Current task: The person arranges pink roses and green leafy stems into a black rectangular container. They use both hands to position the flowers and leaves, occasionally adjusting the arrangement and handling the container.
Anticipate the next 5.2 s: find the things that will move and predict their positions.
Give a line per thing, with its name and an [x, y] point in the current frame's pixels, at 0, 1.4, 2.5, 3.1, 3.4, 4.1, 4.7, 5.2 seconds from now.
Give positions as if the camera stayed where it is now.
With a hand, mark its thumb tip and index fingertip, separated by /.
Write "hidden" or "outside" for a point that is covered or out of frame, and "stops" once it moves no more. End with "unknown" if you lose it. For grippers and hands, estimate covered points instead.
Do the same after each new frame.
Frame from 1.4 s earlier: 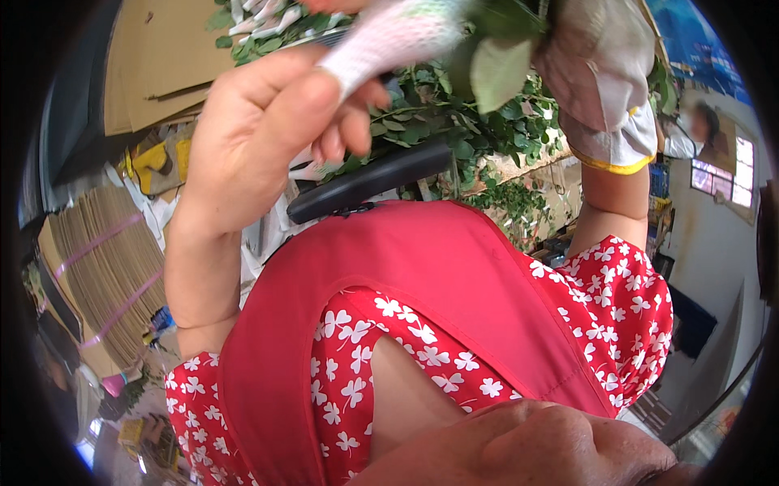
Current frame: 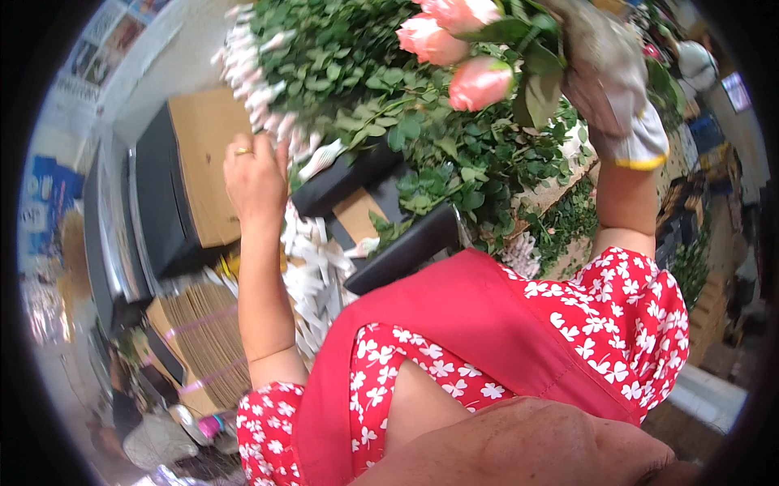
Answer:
bunch of pink roses with leafy stems: [487, 49] [376, 220] [367, 212] [373, 220] [382, 218] [394, 212] [385, 209] [393, 209]
left hand: [298, 160]/[284, 151] [392, 268]/[390, 252] [375, 267]/[378, 254] [372, 264]/[373, 250] [373, 264]/[373, 249] [368, 264]/[366, 256] [371, 265]/[371, 252] [376, 263]/[378, 251]
right hand: [544, 32]/outside [394, 233]/[400, 221] [362, 239]/[359, 232] [413, 217]/[406, 204] [510, 135]/[500, 124] [483, 197]/[474, 182] [475, 173]/[467, 166] [478, 168]/[467, 154]

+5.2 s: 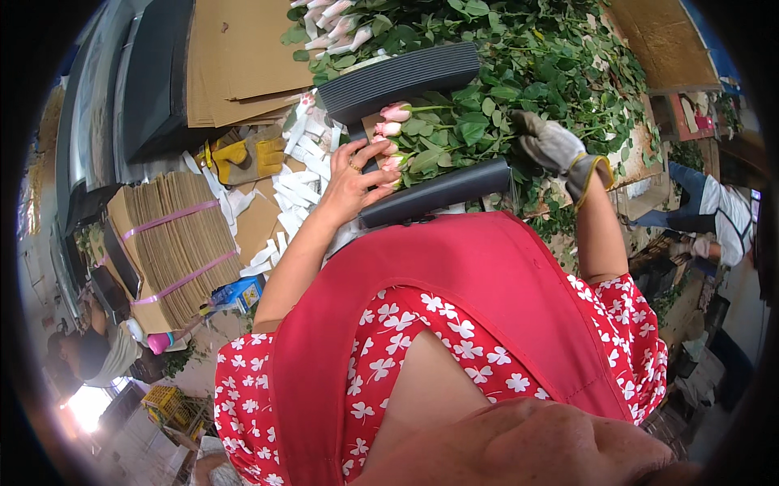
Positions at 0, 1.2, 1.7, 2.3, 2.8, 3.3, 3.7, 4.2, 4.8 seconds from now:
bunch of pink roses with leafy stems: [424, 140] [408, 142] [414, 142] [405, 151] [408, 152] [389, 150] [406, 154] [406, 157] [399, 153]
left hand: [385, 190]/[393, 178] [399, 194]/[405, 177] [399, 171]/[398, 159] [399, 170]/[396, 148] [389, 155]/[388, 143] [381, 150]/[373, 131] [393, 155]/[384, 133] [396, 158]/[385, 132] [356, 159]/[348, 141]
right hand: [523, 135]/[516, 117] [413, 155]/[413, 147] [395, 129]/[400, 124] [407, 137]/[403, 124] [396, 124]/[422, 115] [390, 123]/[396, 115] [403, 121]/[400, 114] [409, 126]/[406, 116] [398, 157]/[394, 147]

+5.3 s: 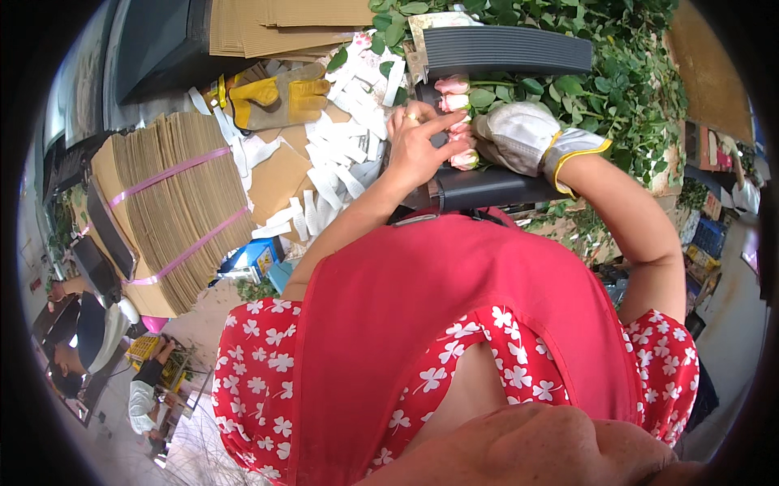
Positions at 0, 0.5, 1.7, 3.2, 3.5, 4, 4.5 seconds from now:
black corrugated wrapping sheet: [499, 122] [499, 122] [499, 122] [508, 70] [490, 118] [482, 125] [488, 119]
small brown cardboard rectangle: [278, 177] [278, 177] [278, 177] [264, 193] [257, 118] [529, 165] [475, 123]
left hand: [464, 147]/[460, 119] [464, 150]/[461, 117] [471, 141]/[469, 108] [459, 80]/[458, 69] [441, 68]/[438, 58] [434, 66]/[430, 65] [422, 84]/[408, 95]
right hand: [486, 147]/[494, 140] [499, 139]/[507, 130] [497, 161]/[500, 142] [272, 175]/[262, 171] [299, 117]/[298, 98] [559, 138]/[532, 119] [486, 110]/[479, 110]

